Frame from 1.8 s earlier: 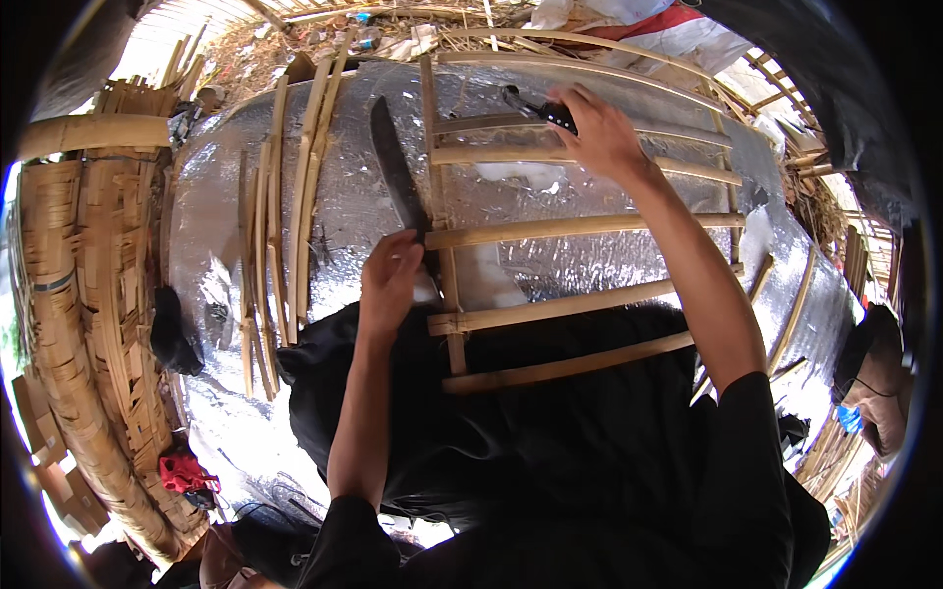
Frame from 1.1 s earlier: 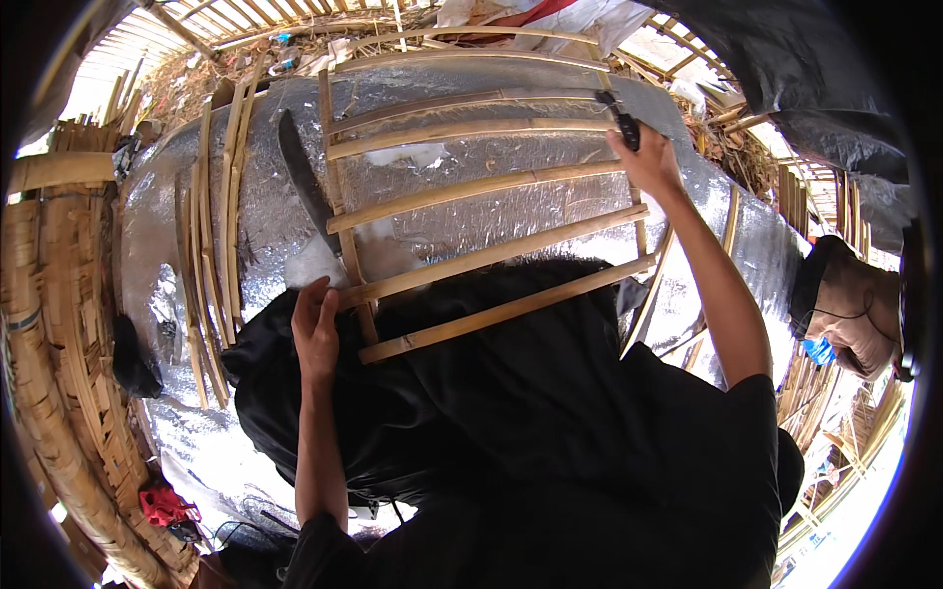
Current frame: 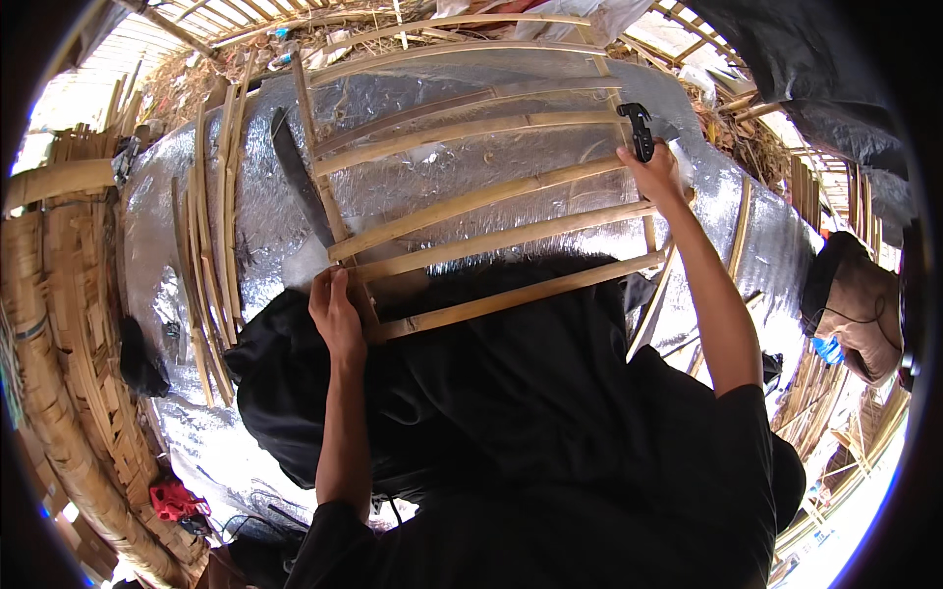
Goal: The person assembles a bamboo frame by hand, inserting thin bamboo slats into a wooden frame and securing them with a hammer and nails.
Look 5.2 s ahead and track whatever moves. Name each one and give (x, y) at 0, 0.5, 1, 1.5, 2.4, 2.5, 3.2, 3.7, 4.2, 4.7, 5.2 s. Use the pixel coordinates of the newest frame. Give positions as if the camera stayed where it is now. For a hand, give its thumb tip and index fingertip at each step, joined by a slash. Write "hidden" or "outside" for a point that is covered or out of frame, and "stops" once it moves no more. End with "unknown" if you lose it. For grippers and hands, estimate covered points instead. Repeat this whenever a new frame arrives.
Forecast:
black claw hammer: (639, 133) (640, 130) (641, 132) (641, 129) (640, 128) (643, 128) (654, 136) (655, 136) (656, 130) (684, 110) (670, 128)
tan bamboo slat: (479, 196) (476, 196) (487, 197) (491, 197) (488, 196) (486, 196) (479, 176) stops
left hand: (341, 272)/(347, 270) (339, 273)/(343, 271) (325, 257)/(317, 250) (335, 193)/(323, 181) (351, 206)/(324, 178) (363, 226)/(324, 177) (341, 206)/(320, 176) (338, 251)/(320, 221) (340, 261)/(324, 220) (342, 265)/(332, 239) (307, 193)/(296, 177)
right hand: (618, 151)/(642, 147) (614, 148)/(637, 148) (621, 148)/(642, 150) (620, 145)/(641, 141) (620, 144)/(640, 143) (620, 144)/(640, 144) (632, 140)/(637, 145) (631, 148)/(641, 150) (634, 146)/(646, 151) (663, 125)/(672, 131) (651, 137)/(656, 141)

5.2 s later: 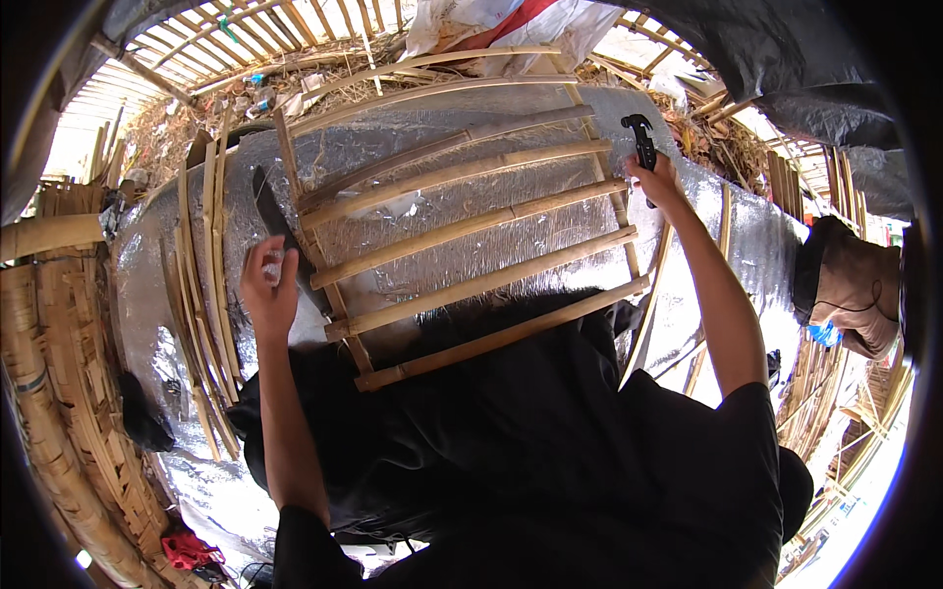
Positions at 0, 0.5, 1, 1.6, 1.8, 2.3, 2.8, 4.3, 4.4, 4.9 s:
black claw hammer: (644, 149) (615, 149) (613, 152) (612, 151) (614, 152) (610, 149) (620, 135) (606, 107) (604, 104) (661, 126)
left hand: (294, 254)/(281, 238) (315, 213)/(302, 196) (313, 168)/(300, 153) (288, 180)/(287, 176) (292, 175)/(290, 174) stops
right hand: (625, 161)/(630, 164) (600, 160)/(614, 158) (603, 163)/(617, 155) (605, 165)/(616, 157) (606, 166)/(617, 156) (602, 163)/(614, 152) (601, 151)/(605, 139) (584, 120)/(591, 116) (583, 118)/(589, 115) (638, 139)/(644, 133)

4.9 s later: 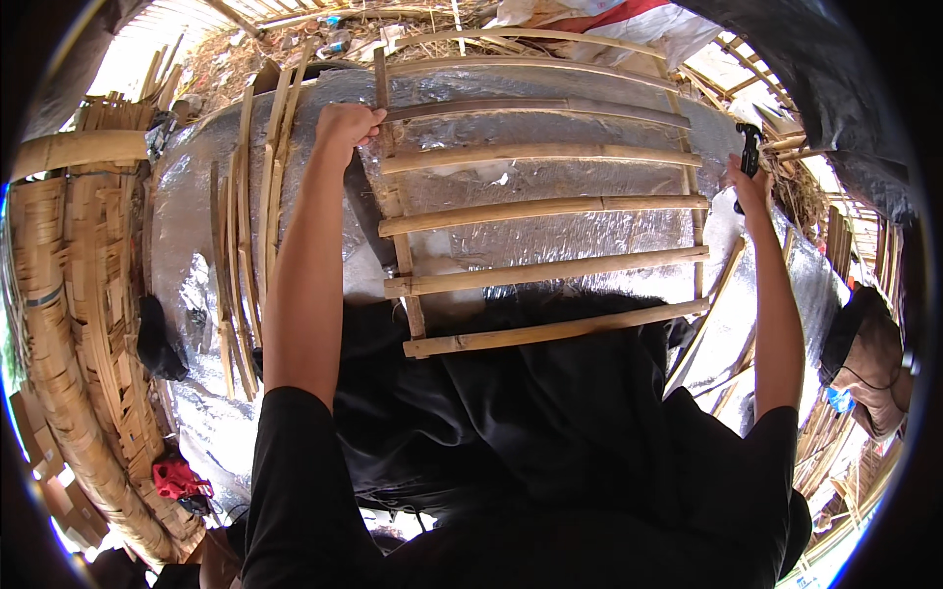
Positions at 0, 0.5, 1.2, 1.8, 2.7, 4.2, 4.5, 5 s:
black claw hammer: (748, 156) (743, 188) (739, 189) (737, 188) (714, 132) stops
right hand: (725, 162)/(730, 158) (722, 188)/(729, 196) (722, 187)/(731, 199) (719, 186)/(726, 194) (690, 134)/(694, 134) stops

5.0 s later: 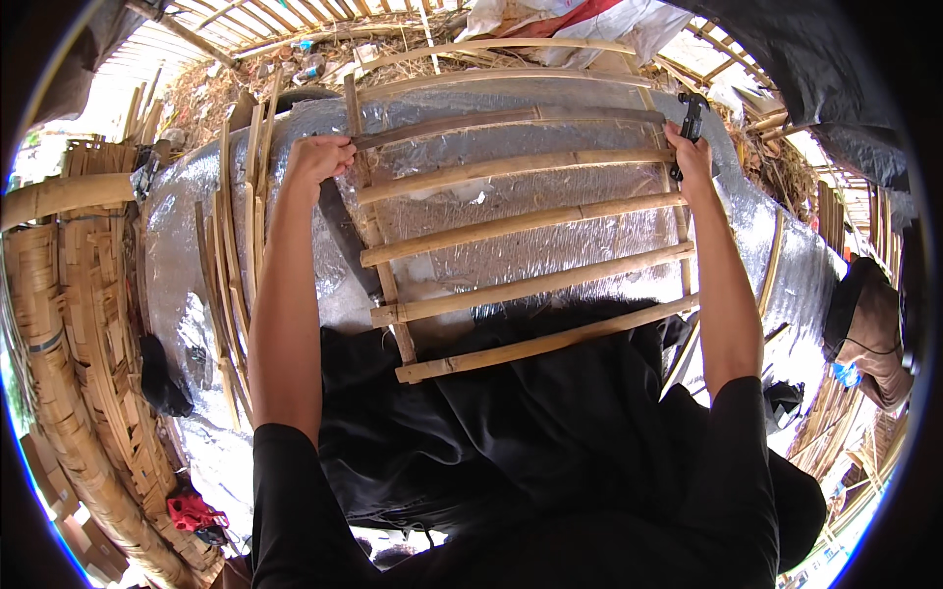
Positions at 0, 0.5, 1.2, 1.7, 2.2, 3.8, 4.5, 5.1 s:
black claw hammer: (688, 127) (687, 126) (690, 129) (693, 131) (690, 132) (690, 135) (688, 132) (709, 133)
left hand: (350, 146)/(349, 142) (347, 147)/(349, 142) (349, 146)/(350, 142) (349, 145)/(349, 142) (349, 142)/(349, 139) (352, 140)/(350, 138) (352, 142)/(350, 138) (323, 233)/(312, 219)
right hand: (665, 127)/(666, 125) (665, 128)/(666, 125) (666, 127)/(665, 123) (671, 126)/(665, 124) (670, 123)/(665, 124) (672, 124)/(667, 124) (671, 123)/(666, 125) (691, 129)/(685, 125)

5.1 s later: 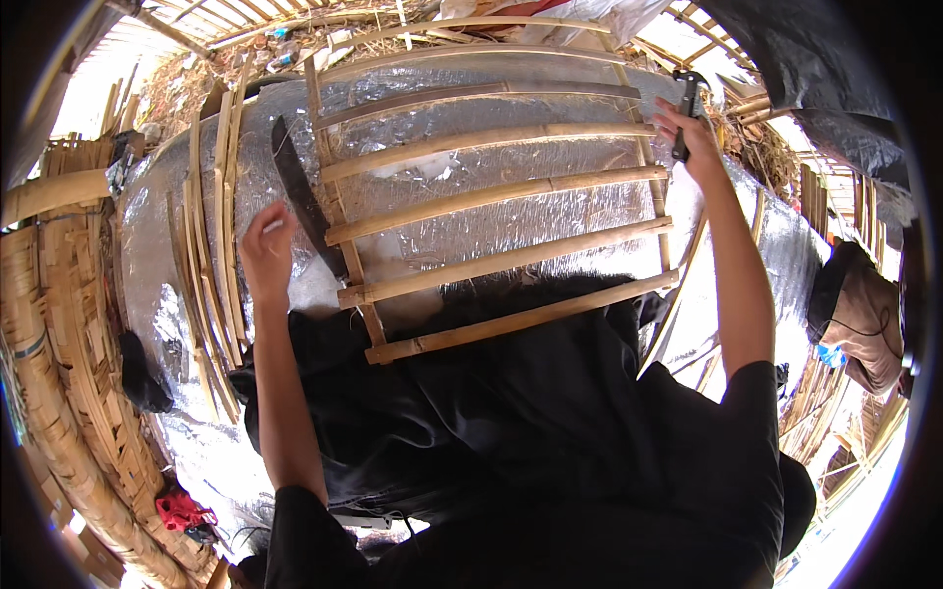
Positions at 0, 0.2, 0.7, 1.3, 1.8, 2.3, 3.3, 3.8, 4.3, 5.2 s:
black claw hammer: (685, 109) (703, 128) (700, 169) (679, 216) stops
dark-bladed machete: (302, 194) (302, 194) (302, 194) (302, 194) (302, 194) (302, 194) (302, 194) (302, 194) (295, 203) (287, 168)
left hand: (292, 215)/(281, 202) (302, 256)/(295, 242) (352, 251)/(327, 227) (360, 256)/(326, 229) (337, 249)/(319, 229) (246, 270)/(239, 262) (329, 261)/(315, 234) (337, 276)/(339, 276) (346, 271)/(347, 273) (354, 268)/(326, 241)
right hand: (667, 107)/(661, 104) (678, 130)/(679, 129) (687, 178)/(697, 179) (671, 216)/(690, 228) (735, 212)/(748, 214) (562, 196)/(569, 185) (380, 363)/(376, 345) (368, 226)/(374, 203) (361, 238)/(369, 230) (353, 233)/(365, 219)

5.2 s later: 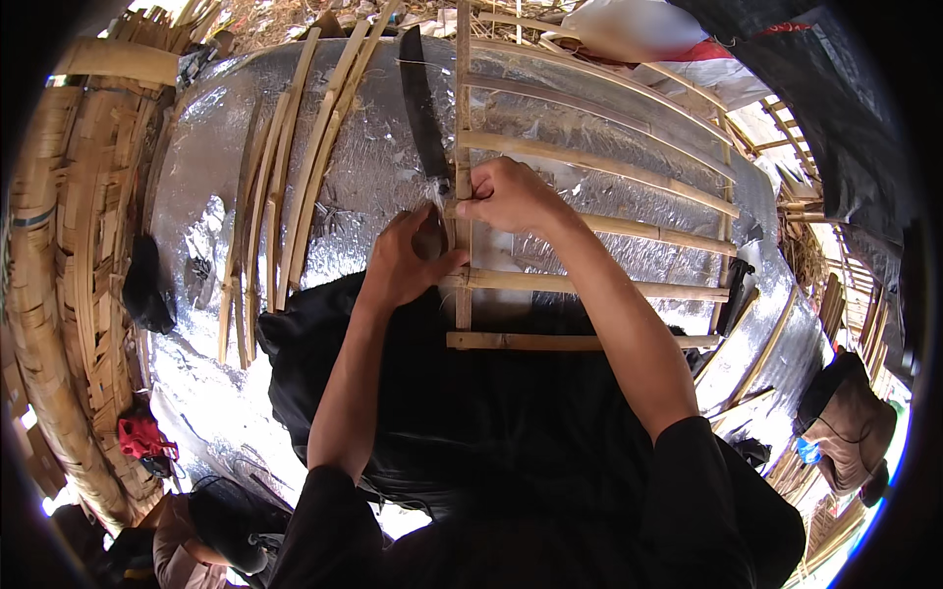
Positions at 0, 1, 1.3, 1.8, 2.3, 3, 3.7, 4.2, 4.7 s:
dark-bladed machete: (424, 122) (444, 122) stops
left hand: (450, 247)/(425, 210) (448, 244)/(442, 192) (462, 238)/(452, 186) (372, 203)/(362, 184) (352, 196)/(349, 188) (431, 202)/(431, 196) (435, 198)/(436, 195) (438, 198)/(440, 198) (451, 212)/(453, 204)
right hand: (461, 212)/(474, 202) (466, 213)/(483, 202) (464, 209)/(476, 193) (476, 212)/(478, 206) (477, 211)/(473, 209) (484, 214)/(476, 193) (483, 211)/(473, 190) (484, 212)/(474, 189) (478, 246)/(480, 221)

